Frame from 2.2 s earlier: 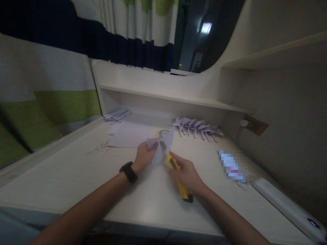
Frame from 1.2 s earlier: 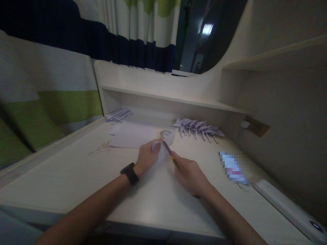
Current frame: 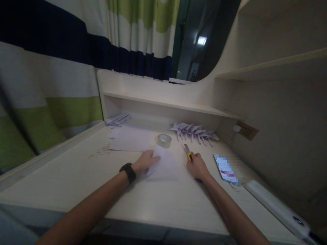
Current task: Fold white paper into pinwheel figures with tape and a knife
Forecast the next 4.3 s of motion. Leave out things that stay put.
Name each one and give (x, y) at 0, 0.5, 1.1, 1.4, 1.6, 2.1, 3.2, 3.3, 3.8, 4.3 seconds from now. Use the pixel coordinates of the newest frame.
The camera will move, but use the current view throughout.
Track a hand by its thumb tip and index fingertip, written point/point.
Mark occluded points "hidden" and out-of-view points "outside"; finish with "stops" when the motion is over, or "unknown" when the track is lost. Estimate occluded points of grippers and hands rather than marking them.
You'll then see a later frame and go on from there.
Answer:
left hand: (161, 157)/(160, 159) (111, 149)/(112, 152) (109, 152)/(107, 156) (109, 152)/(108, 156) (115, 152)/(115, 154) (170, 162)/(169, 160) (174, 160)/(172, 167) stops
right hand: (191, 160)/(191, 156) (191, 161)/(193, 159) (191, 160)/(192, 160) (191, 160)/(192, 160) (191, 160)/(192, 160) (173, 162)/(170, 157) (175, 160)/(174, 162) stops

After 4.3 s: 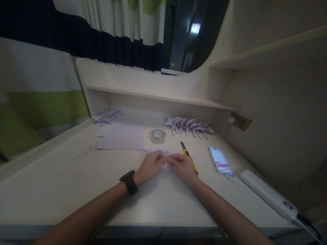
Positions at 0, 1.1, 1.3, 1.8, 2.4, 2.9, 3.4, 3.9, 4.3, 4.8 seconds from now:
white paper square for pinwheel: (157, 154) (157, 154) (159, 156) (157, 157) (162, 162) (162, 166) stops
wooden toothpick: (167, 158) (172, 159) (176, 157) (175, 158) (172, 156) hidden hidden hidden hidden hidden
left hand: (166, 157)/(165, 162) (169, 162)/(167, 164) (170, 173)/(170, 169) (170, 174)/(170, 169) (165, 163)/(166, 162) (167, 162)/(164, 161) (165, 162)/(166, 159) stops
right hand: (167, 158)/(167, 160) (172, 154)/(172, 156) (177, 151)/(178, 154) (176, 154)/(177, 154) (172, 156)/(172, 156) (171, 161)/(168, 161) (169, 164)/(166, 164) stops

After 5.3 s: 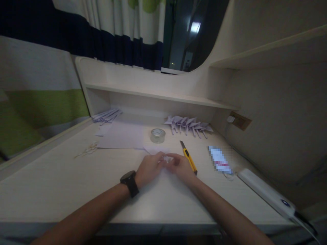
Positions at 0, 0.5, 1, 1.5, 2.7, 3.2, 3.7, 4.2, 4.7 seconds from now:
white paper square for pinwheel: (165, 163) (163, 164) (163, 163) (164, 163) hidden hidden hidden (154, 165) (154, 165)
wooden toothpick: hidden hidden hidden hidden (179, 153) (182, 151) (181, 151) (179, 161) (178, 160)
left hand: (163, 162)/(166, 158) (164, 160)/(164, 162) (164, 161)/(165, 164) (163, 159)/(164, 161) unknown
right hand: (165, 164)/(165, 157) (165, 165)/(167, 160) (166, 166)/(169, 160) (167, 166)/(167, 155) (179, 151)/(178, 151) (179, 150)/(179, 150) (179, 151)/(179, 151) (175, 156)/(176, 158) (175, 157)/(177, 156)

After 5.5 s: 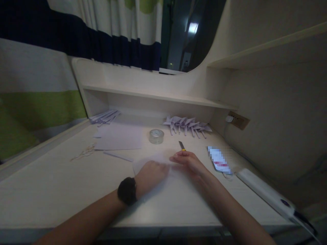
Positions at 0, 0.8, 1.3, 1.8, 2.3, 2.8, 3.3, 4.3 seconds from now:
white paper square for pinwheel: (153, 168) (157, 176) (158, 178) (157, 175) (158, 175) (159, 174) (160, 174) (162, 172)
left hand: (164, 173)/(166, 173) (165, 159)/(164, 161) (165, 163)/(167, 161) (166, 163)/(169, 162) (164, 162)/(166, 157) (163, 161)/(165, 162) (163, 162)/(166, 165) (165, 162)/(168, 164)
right hand: (174, 157)/(176, 156) (171, 161)/(169, 163) (170, 164)/(168, 164) (169, 163)/(168, 161) (167, 163)/(168, 160) (167, 163)/(169, 159) (167, 166)/(169, 160) (166, 167)/(166, 160)

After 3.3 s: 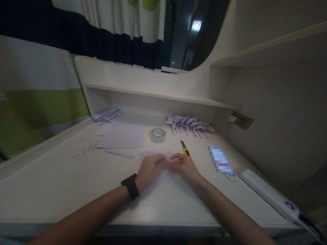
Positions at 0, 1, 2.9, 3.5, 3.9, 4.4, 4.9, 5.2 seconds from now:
left hand: (164, 161)/(167, 164) (166, 161)/(169, 163) (158, 157)/(158, 160) (160, 165)/(163, 161) (160, 164)/(163, 162) (159, 166)/(162, 157) (161, 169)/(163, 161) (162, 169)/(163, 164)
right hand: (169, 165)/(171, 160) (168, 166)/(168, 159) (166, 170)/(166, 166) (164, 174)/(166, 167) (164, 173)/(166, 166) (162, 175)/(165, 158) (163, 182)/(163, 166) (164, 180)/(164, 166)

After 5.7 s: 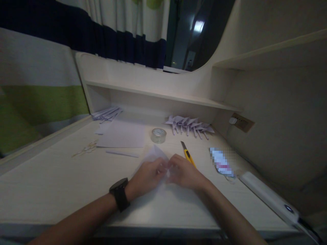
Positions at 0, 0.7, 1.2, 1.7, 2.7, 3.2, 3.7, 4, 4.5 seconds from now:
left hand: (163, 173)/(166, 171) (152, 153)/(152, 147) (161, 151)/(160, 151) (162, 157)/(161, 161) (161, 167)/(163, 161) (161, 167)/(163, 158) stops
right hand: (166, 183)/(168, 169) (168, 178)/(170, 170) (168, 180)/(170, 173) (168, 177)/(169, 169) (165, 181)/(167, 173) (166, 176)/(168, 169) (164, 175)/(168, 167) (164, 175)/(168, 167) (164, 172)/(169, 163)

